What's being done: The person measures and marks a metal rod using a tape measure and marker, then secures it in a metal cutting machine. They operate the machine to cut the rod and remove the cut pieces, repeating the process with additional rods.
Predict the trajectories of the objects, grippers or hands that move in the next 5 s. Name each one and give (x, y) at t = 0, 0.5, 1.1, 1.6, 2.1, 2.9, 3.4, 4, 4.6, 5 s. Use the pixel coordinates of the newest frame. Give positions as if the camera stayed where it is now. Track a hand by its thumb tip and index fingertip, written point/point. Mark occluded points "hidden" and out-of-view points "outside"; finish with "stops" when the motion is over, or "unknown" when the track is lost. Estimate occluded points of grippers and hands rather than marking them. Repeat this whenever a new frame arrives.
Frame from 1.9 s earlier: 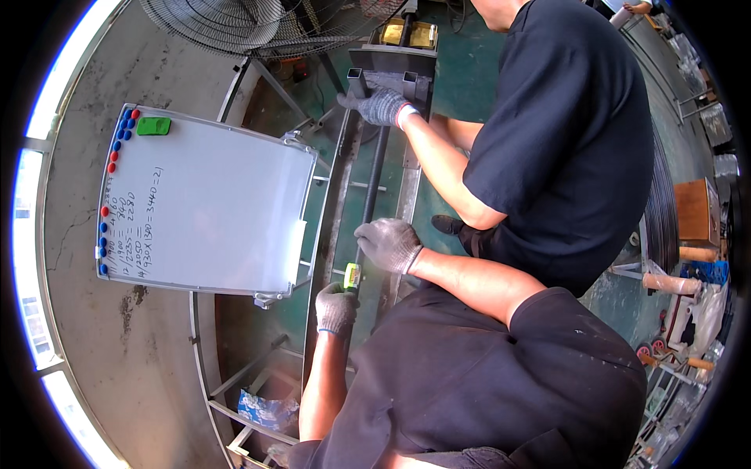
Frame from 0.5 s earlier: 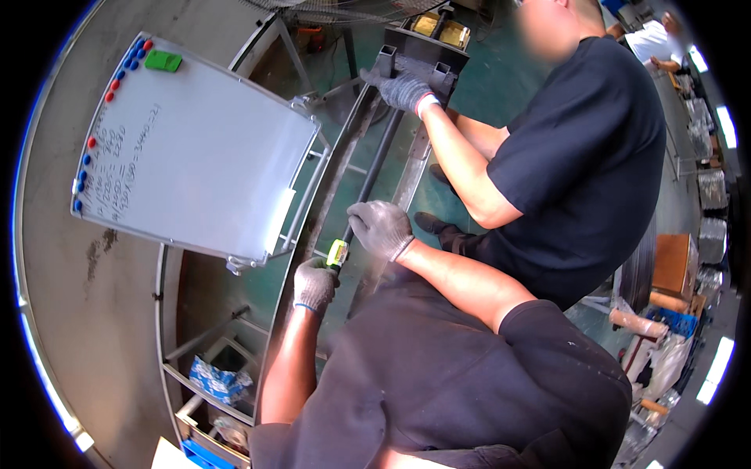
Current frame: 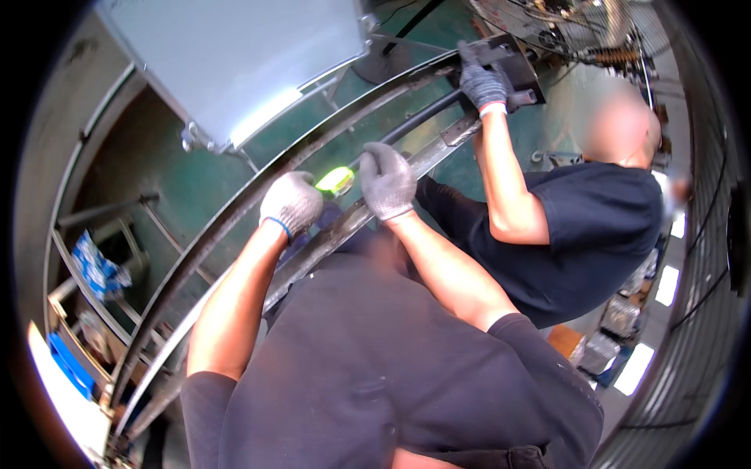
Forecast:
green tape measure: (336, 182) (351, 183) (353, 185) (364, 162) (401, 109) (531, 58) (530, 56) stops
left hand: (317, 192)/(315, 193) (337, 195)/(329, 197) (335, 198)/(330, 198) (370, 188)/(361, 182) (386, 131)/(376, 127) (411, 82)/(394, 92) (318, 120)/(304, 113) (319, 133)/(303, 129) (311, 136)/(297, 133) (380, 72)/(373, 73)
right hand: (367, 156)/(368, 148) (374, 154)/(377, 144) (378, 156)/(381, 146) (370, 164)/(365, 146) (386, 150)/(392, 126) (537, 54)/(527, 48) (529, 43)/(523, 51) (534, 52)/(523, 52) (530, 50)/(519, 52) (528, 49)/(520, 50)

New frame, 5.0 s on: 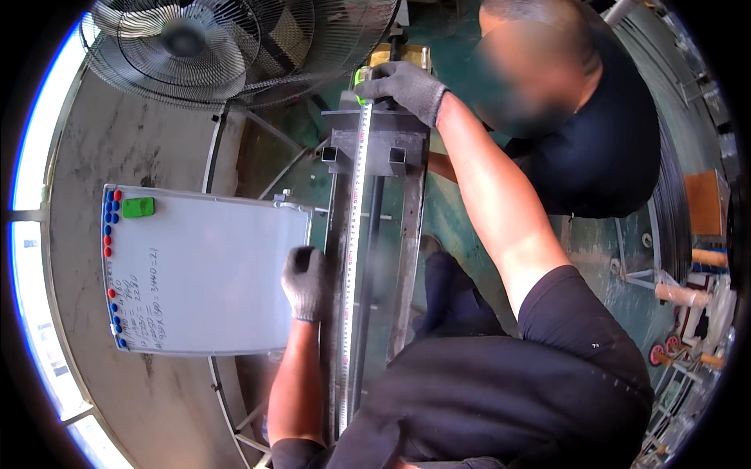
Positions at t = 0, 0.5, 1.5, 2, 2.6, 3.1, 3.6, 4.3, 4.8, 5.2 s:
green tape measure: (364, 86) (361, 93) (361, 95) (363, 91) (384, 65) (358, 63) (364, 81) (361, 92) (360, 91) (355, 92)
left hand: (314, 252)/(314, 252) (297, 143)/(303, 149) (290, 154)/(293, 152) (405, 269)/(408, 275) (408, 293)/(408, 290) (405, 298)/(403, 296) (398, 315)/(399, 321) (382, 236)/(391, 242) (381, 196)/(372, 193) (337, 199)/(331, 198)
right hand: (354, 93)/(363, 89) (353, 109)/(361, 101) (353, 112)/(362, 98) (356, 106)/(363, 98) (397, 63)/(385, 61) (373, 44)/(366, 62) (365, 75)/(358, 81) (352, 101)/(358, 98) stops

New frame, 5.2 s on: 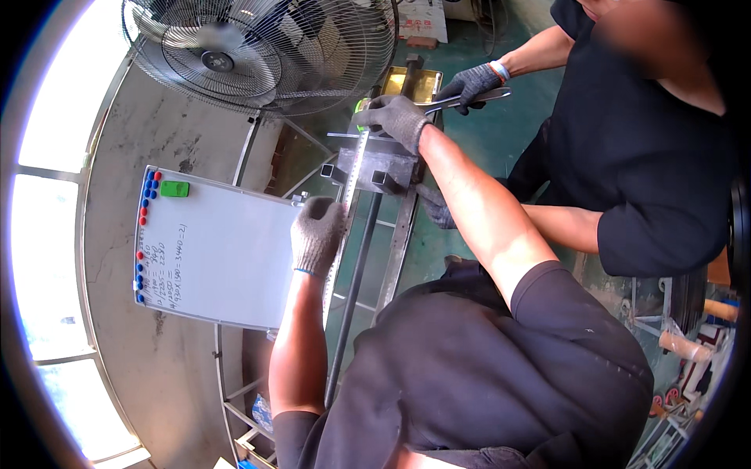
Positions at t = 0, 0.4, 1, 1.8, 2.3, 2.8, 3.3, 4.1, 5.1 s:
left hand: (336, 205)/(333, 204) (323, 154)/(316, 150) (345, 121)/(345, 119) (375, 102)/(374, 107) (376, 99)/(370, 115) (378, 99)/(372, 114) (377, 99)/(370, 116) (381, 98)/(370, 112) (381, 100)/(374, 110)
right hand: (354, 120)/(364, 119) (352, 122)/(359, 121) (352, 123)/(360, 119) (370, 121)/(381, 101) (373, 274)/(376, 268) (375, 274)/(384, 268) (376, 272)/(386, 269) stops

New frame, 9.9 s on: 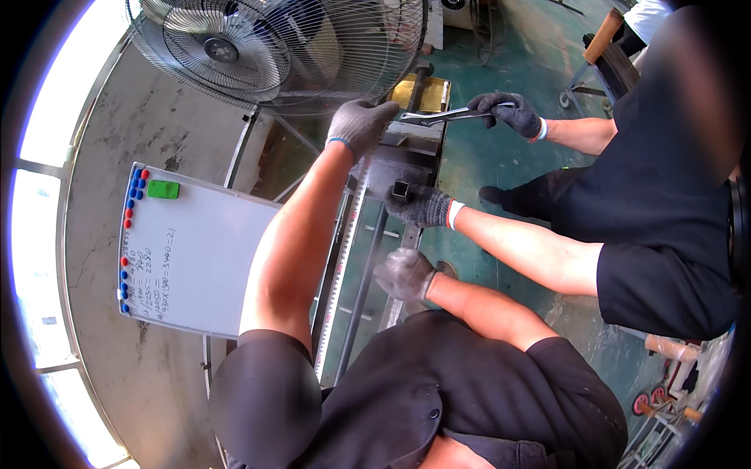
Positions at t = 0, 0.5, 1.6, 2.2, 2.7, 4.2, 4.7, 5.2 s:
green tape measure: (377, 124) (378, 125) (378, 124) (379, 123) (379, 123) (364, 154) (320, 256) (319, 288)
left hand: (398, 107)/(383, 118) (396, 107)/(381, 118) (398, 108)/(382, 116) (398, 108)/(382, 117) (398, 108)/(382, 117) (387, 130)/(372, 139) (330, 242)/(331, 239) (336, 286)/(333, 285)
right hand: (381, 277)/(390, 277) (381, 278)/(389, 277) (382, 279)/(390, 277) (381, 279)/(389, 277) (381, 278)/(390, 277) (378, 275)/(385, 272) (408, 222)/(402, 212) (361, 170)/(373, 176)

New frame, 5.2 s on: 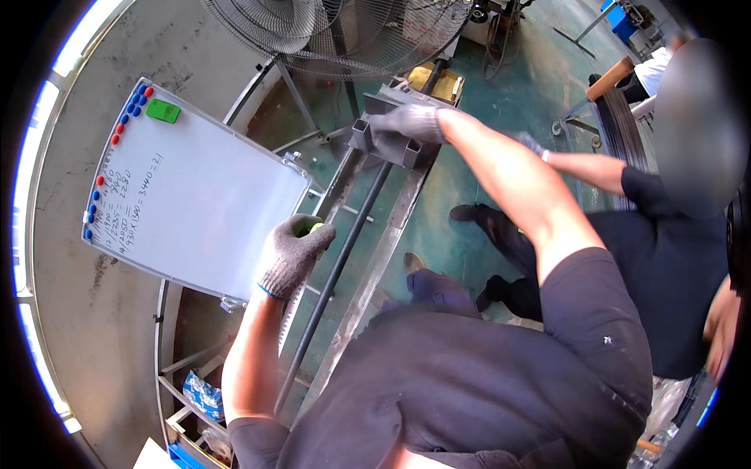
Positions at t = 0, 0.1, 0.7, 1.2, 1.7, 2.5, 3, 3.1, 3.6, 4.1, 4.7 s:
green tape measure: (312, 229) (312, 233) (336, 281) (345, 281) (323, 300) (278, 458) outside outside outside outside outside
left hand: (332, 228)/(325, 230) (329, 231)/(325, 232) (347, 278)/(340, 277) (357, 274)/(350, 276) (341, 294)/(322, 307) outside outside outside outside outside outside
right hand: (380, 125)/(386, 135) (411, 128)/(418, 134) (460, 182)/(457, 178) (399, 274)/(382, 247) (341, 318)/(313, 293) (287, 463)/(273, 456) outside outside outside outside outside

